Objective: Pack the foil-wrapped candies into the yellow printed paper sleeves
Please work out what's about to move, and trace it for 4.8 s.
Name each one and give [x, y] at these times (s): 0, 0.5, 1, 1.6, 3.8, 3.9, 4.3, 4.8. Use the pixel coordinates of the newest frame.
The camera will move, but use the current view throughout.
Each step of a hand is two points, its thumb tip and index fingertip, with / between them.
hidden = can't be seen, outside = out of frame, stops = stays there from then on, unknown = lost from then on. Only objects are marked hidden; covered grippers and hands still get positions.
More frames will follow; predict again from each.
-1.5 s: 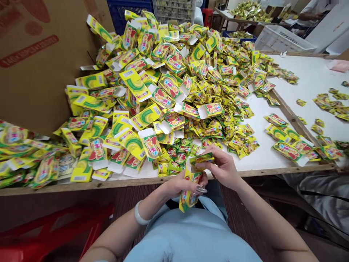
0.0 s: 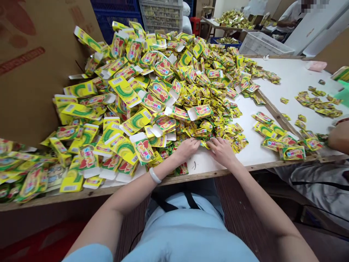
bunch of foil-wrapped candies: [205, 144] [206, 151] [212, 153] [186, 159] hidden hidden hidden hidden
yellow printed paper sleeve: [143, 148] [143, 148] [143, 148] [178, 147] hidden hidden [265, 148] [265, 148]
bunch of foil-wrapped candies: hidden hidden hidden hidden hidden hidden [230, 143] [193, 154]
left hand: [197, 147]/[201, 147] [199, 154]/[201, 153] unknown
right hand: [213, 148]/[210, 144] [207, 150]/[206, 149] [210, 156]/[207, 154] [189, 165]/[183, 161] unknown

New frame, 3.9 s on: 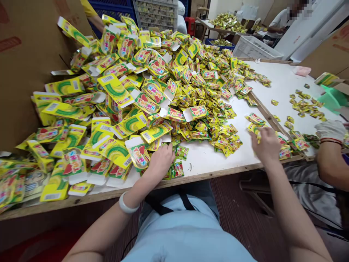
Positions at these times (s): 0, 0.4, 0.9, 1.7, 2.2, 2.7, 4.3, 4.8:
bunch of foil-wrapped candies: hidden [225, 143] [188, 156] [206, 152] [198, 156] [199, 174] hidden hidden
yellow printed paper sleeve: [156, 133] [156, 133] [156, 133] [162, 133] [185, 166] [188, 180] [267, 150] [267, 150]
left hand: [173, 153]/[172, 149] [173, 150]/[176, 142] [189, 160]/[185, 148] [167, 141]/[165, 134] [202, 179]/[196, 170] [202, 193]/[200, 181] [181, 155]/[182, 145] [189, 149]/[188, 145]

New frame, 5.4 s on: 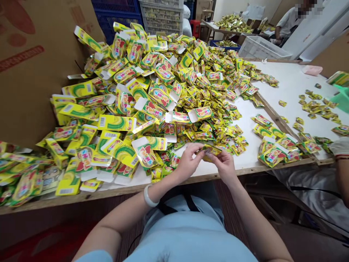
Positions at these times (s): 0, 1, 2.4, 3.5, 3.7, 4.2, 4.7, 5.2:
bunch of foil-wrapped candies: [210, 151] [225, 154] hidden hidden hidden hidden hidden hidden
yellow printed paper sleeve: hidden [188, 151] hidden [269, 129] stops
bunch of foil-wrapped candies: hidden hidden hidden [205, 150] [211, 151] [214, 155] [221, 158] [206, 161]
yellow printed paper sleeve: [178, 117] [178, 117] [178, 117] [178, 117] [178, 117] [200, 139] [190, 151] [199, 167]
left hand: [207, 148]/[208, 146] [202, 153]/[202, 148] [198, 139]/[203, 132] [205, 152]/[205, 154] [198, 140]/[195, 133] [188, 139]/[187, 139] [200, 150]/[204, 145] [209, 176]/[208, 146]
right hand: [209, 155]/[209, 148] [222, 157]/[219, 156] unknown

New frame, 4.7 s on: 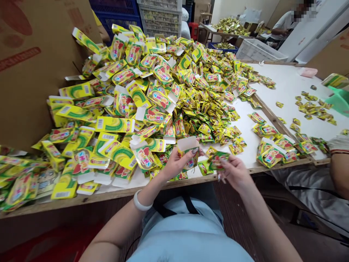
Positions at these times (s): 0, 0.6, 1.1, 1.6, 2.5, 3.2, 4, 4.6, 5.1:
bunch of foil-wrapped candies: [219, 159] [204, 163] hidden hidden hidden hidden hidden hidden hidden
yellow printed paper sleeve: [188, 153] [197, 168] [203, 173] [265, 130] [254, 127] stops
bunch of foil-wrapped candies: hidden hidden hidden hidden [197, 152] [208, 150] [206, 166] hidden hidden
yellow printed paper sleeve: hidden hidden hidden hidden hidden hidden [194, 172] [199, 186] [233, 156]
left hand: [198, 152]/[202, 147] [207, 177]/[206, 147] [214, 191]/[211, 156] [188, 153]/[191, 148] [195, 150]/[197, 149] unknown
right hand: [215, 163]/[211, 160] [208, 167]/[201, 167] [210, 184]/[205, 189] [236, 139]/[234, 132] [198, 156]/[197, 148] [210, 151]/[209, 149] [209, 168]/[201, 168] [210, 190]/[207, 197] unknown

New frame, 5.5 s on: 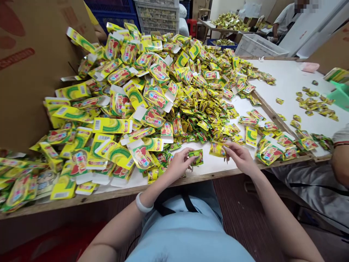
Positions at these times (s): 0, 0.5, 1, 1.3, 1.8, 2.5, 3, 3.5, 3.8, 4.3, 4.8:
bunch of foil-wrapped candies: [219, 150] [200, 161] [210, 157] [212, 156] [199, 161] [207, 156] hidden hidden hidden hidden hidden
yellow printed paper sleeve: [167, 132] [167, 132] [168, 133] [172, 134] [191, 141] [191, 166] [194, 172] [203, 172] [281, 130] [284, 131] [284, 131]
left hand: [199, 158]/[197, 153] [203, 161]/[203, 156] [177, 138]/[166, 126] [171, 142]/[170, 126] [193, 158]/[194, 139] [205, 183]/[198, 174] [206, 197]/[200, 186] unknown
right hand: [223, 150]/[217, 149] [207, 160]/[205, 149] [209, 159]/[207, 158] [211, 160]/[208, 157] [199, 160]/[195, 161] [201, 160]/[199, 158] [206, 177]/[205, 181] [218, 171]/[213, 169] [279, 120]/[280, 117] [210, 129]/[215, 124] [199, 144]/[202, 137]

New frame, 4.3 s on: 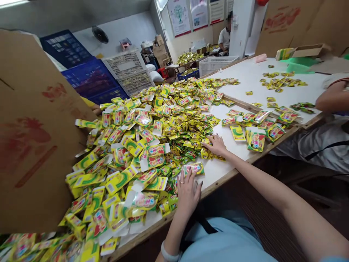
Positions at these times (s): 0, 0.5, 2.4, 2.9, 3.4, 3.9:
yellow printed paper sleeve: [194, 170] [194, 170] [194, 170] [194, 170] [183, 168] [175, 168]
bunch of foil-wrapped candies: hidden hidden [198, 167] [203, 172] [190, 175] [209, 172]
left hand: [201, 186]/[199, 174] [177, 194]/[178, 189] unknown
right hand: [203, 143]/[207, 137] [197, 161]/[198, 153] [198, 169]/[202, 170] [203, 168]/[204, 168] [192, 175]/[194, 174] [204, 177]/[205, 173]

